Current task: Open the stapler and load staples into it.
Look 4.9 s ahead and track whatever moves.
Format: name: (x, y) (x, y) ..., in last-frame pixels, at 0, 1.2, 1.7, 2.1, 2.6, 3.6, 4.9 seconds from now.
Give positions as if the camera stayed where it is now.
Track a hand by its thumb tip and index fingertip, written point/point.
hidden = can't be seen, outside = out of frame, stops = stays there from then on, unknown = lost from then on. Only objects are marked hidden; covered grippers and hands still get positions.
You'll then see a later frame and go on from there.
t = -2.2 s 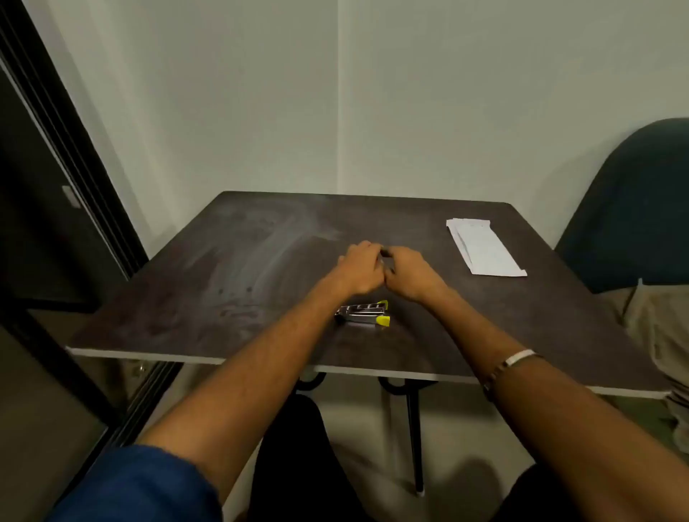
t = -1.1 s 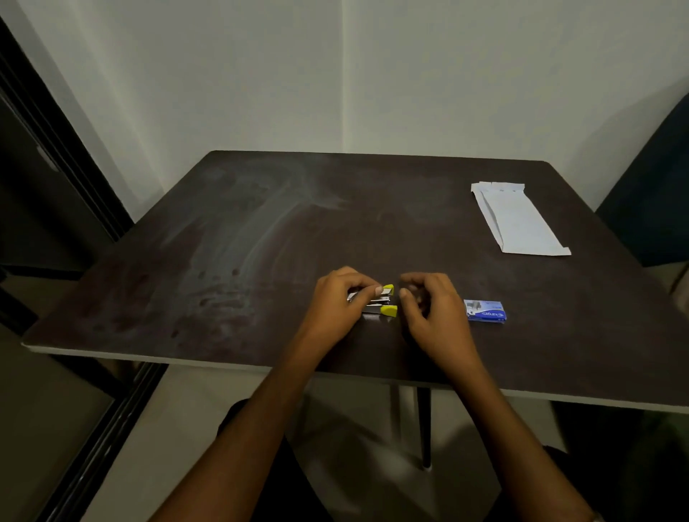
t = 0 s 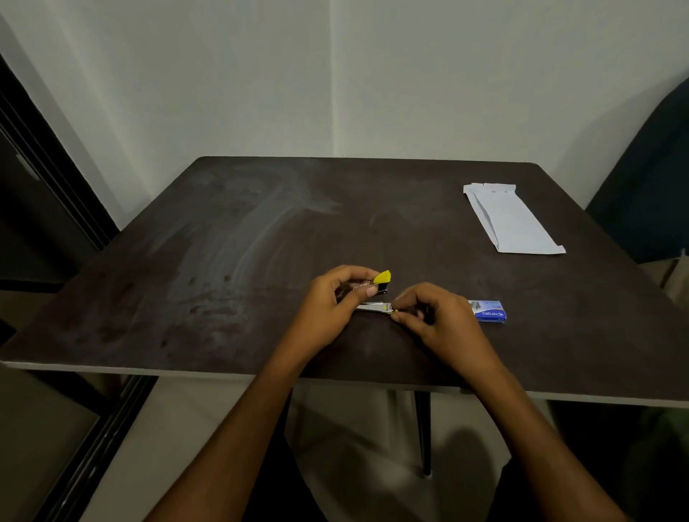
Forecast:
metal stapler with yellow tips: (370, 296) (360, 290) (358, 291) (355, 290) (351, 294) (355, 311) (362, 313)
left hand: (373, 286)/(380, 274) (356, 278)/(358, 259) (354, 281)/(360, 262) (350, 274)/(353, 255) (346, 272)/(347, 252) (321, 319)/(328, 301) (371, 309)/(372, 300)
right hand: (392, 316)/(395, 311) (363, 276)/(360, 265) (365, 276)/(366, 269) (376, 282)/(377, 278) (393, 300)/(397, 296) (413, 307)/(417, 311) (391, 318)/(388, 304)

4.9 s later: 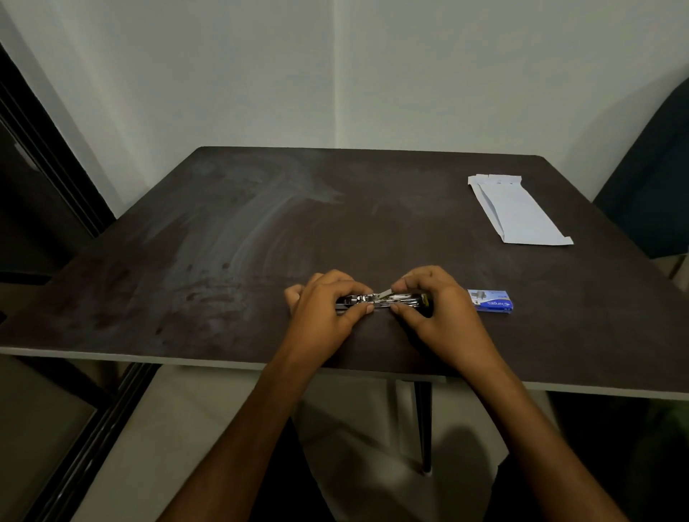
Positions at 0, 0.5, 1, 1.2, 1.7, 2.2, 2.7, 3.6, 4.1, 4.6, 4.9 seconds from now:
short piece of staples: hidden hidden hidden hidden hidden hidden hidden hidden hidden (398, 305) (404, 338)
right hand: (393, 307)/(390, 292) (370, 300)/(350, 286) (456, 300)/(422, 291) (461, 302)/(426, 293) (448, 300)/(413, 297) (422, 297)/(392, 299) (397, 296)/(378, 297) (396, 291)/(390, 294) (397, 292)/(388, 295) (400, 309)/(394, 306) (405, 337)/(400, 336)

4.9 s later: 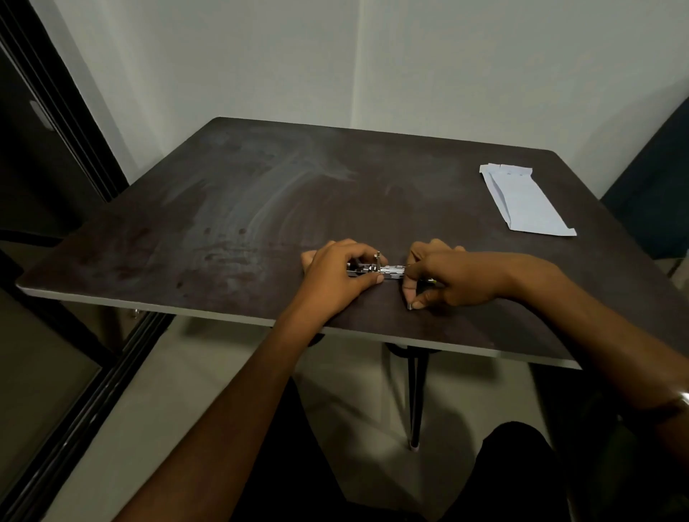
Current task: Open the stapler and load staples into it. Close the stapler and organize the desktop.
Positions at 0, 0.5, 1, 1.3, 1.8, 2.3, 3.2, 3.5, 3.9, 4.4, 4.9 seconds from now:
blue staple box: (496, 277) (500, 279) (504, 282) (513, 279) (507, 277) (506, 279) (512, 281) (514, 280) (512, 278) (484, 280) (482, 279)
left hand: (386, 270)/(386, 255) (392, 280)/(387, 247) (476, 292)/(478, 263) (494, 289)/(493, 256) (483, 285)/(488, 256) (488, 288)/(490, 256) (473, 283)/(482, 257) (477, 282)/(485, 254) (486, 288)/(485, 254) stops
right hand: (411, 306)/(407, 305) (424, 292)/(413, 291) (510, 281)/(503, 279) (525, 288)/(521, 279) (529, 297)/(509, 284) (514, 293)/(513, 269) (523, 291)/(518, 270) (527, 294)/(521, 269) (501, 275)/(492, 272) (484, 274)/(487, 273) (487, 274)/(492, 271)

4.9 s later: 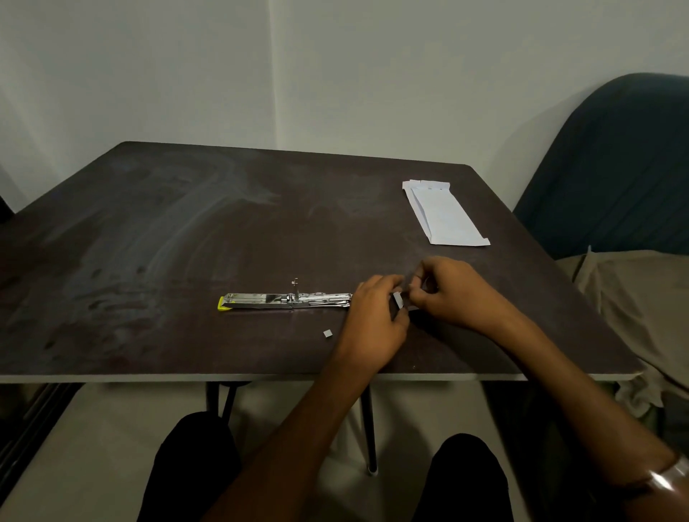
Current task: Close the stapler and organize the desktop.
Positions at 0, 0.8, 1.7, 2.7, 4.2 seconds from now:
blue staple box: (402, 300) (410, 301) (435, 297) stops
strip of staples: (408, 286) (405, 285) (336, 280) (321, 296) (321, 297)
left hand: (402, 307)/(405, 277) (404, 307)/(406, 275) (310, 287)/(314, 256) (296, 297)/(297, 287) (296, 296)/(298, 287)
right hand: (408, 293)/(412, 290) (406, 288)/(404, 278) (344, 284)/(332, 273) (327, 299)/(317, 296) (330, 299)/(325, 293)

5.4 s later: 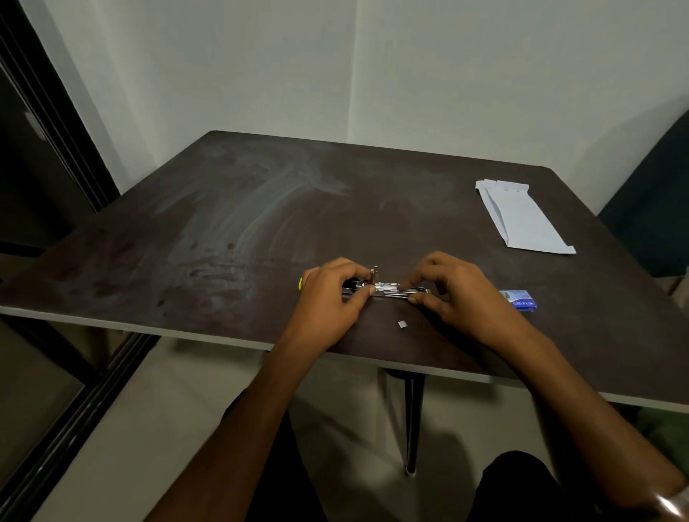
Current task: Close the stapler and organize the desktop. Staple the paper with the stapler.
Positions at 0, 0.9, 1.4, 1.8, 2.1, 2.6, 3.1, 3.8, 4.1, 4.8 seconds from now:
metal stapler with yellow tips: (371, 288) (375, 289) (367, 287) (374, 289) (388, 284) (417, 262) (452, 240) (551, 245) (575, 254) (618, 263)
left hand: (372, 284)/(374, 277) (376, 285)/(389, 273) (328, 294)/(334, 282) (345, 299)/(349, 286) (370, 292)/(369, 281) (398, 272)/(405, 266) (433, 265)/(437, 246) (523, 264)/(532, 237) (540, 276)/(556, 248) (529, 246)/(520, 232)
right hand: (408, 298)/(401, 288) (426, 301)/(423, 277) (424, 294)/(424, 286) (416, 290)/(423, 262) (405, 281)/(427, 245) (396, 258)/(423, 237) (429, 247)/(440, 231) (527, 256)/(539, 227) (552, 267)/(572, 228) (601, 261)/(594, 250)

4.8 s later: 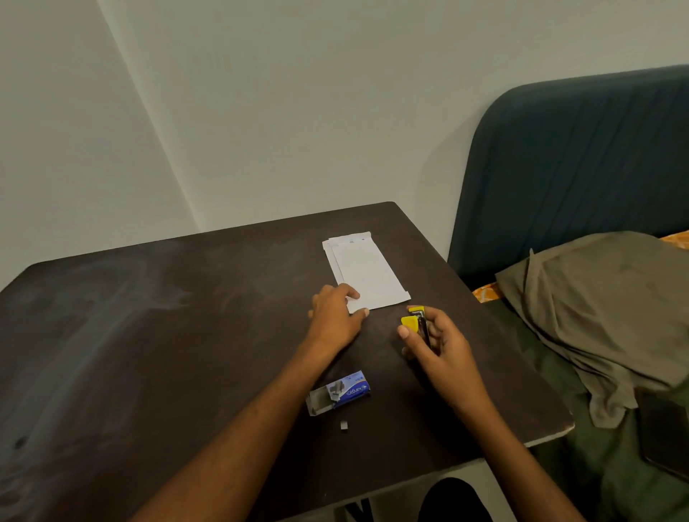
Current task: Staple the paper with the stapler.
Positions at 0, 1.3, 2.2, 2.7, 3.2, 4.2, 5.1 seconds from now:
metal stapler with yellow tips: (418, 327) (409, 333) (239, 431) (242, 409) (243, 407) (249, 409) (250, 408)
folded white paper: (364, 271) (336, 291) (246, 331) (244, 335) stops
left hand: (367, 309)/(359, 295) (317, 322)/(317, 320) (200, 376)/(200, 361) (211, 387)/(214, 370) (217, 388)/(216, 369) (222, 391)/(222, 371) (224, 394)/(225, 371)
right hand: (403, 330)/(406, 309) (392, 335)/(397, 316) (206, 395)/(213, 421) (223, 367)/(211, 402) (225, 364)/(212, 394) (229, 367)/(221, 397) (229, 367)/(223, 399)

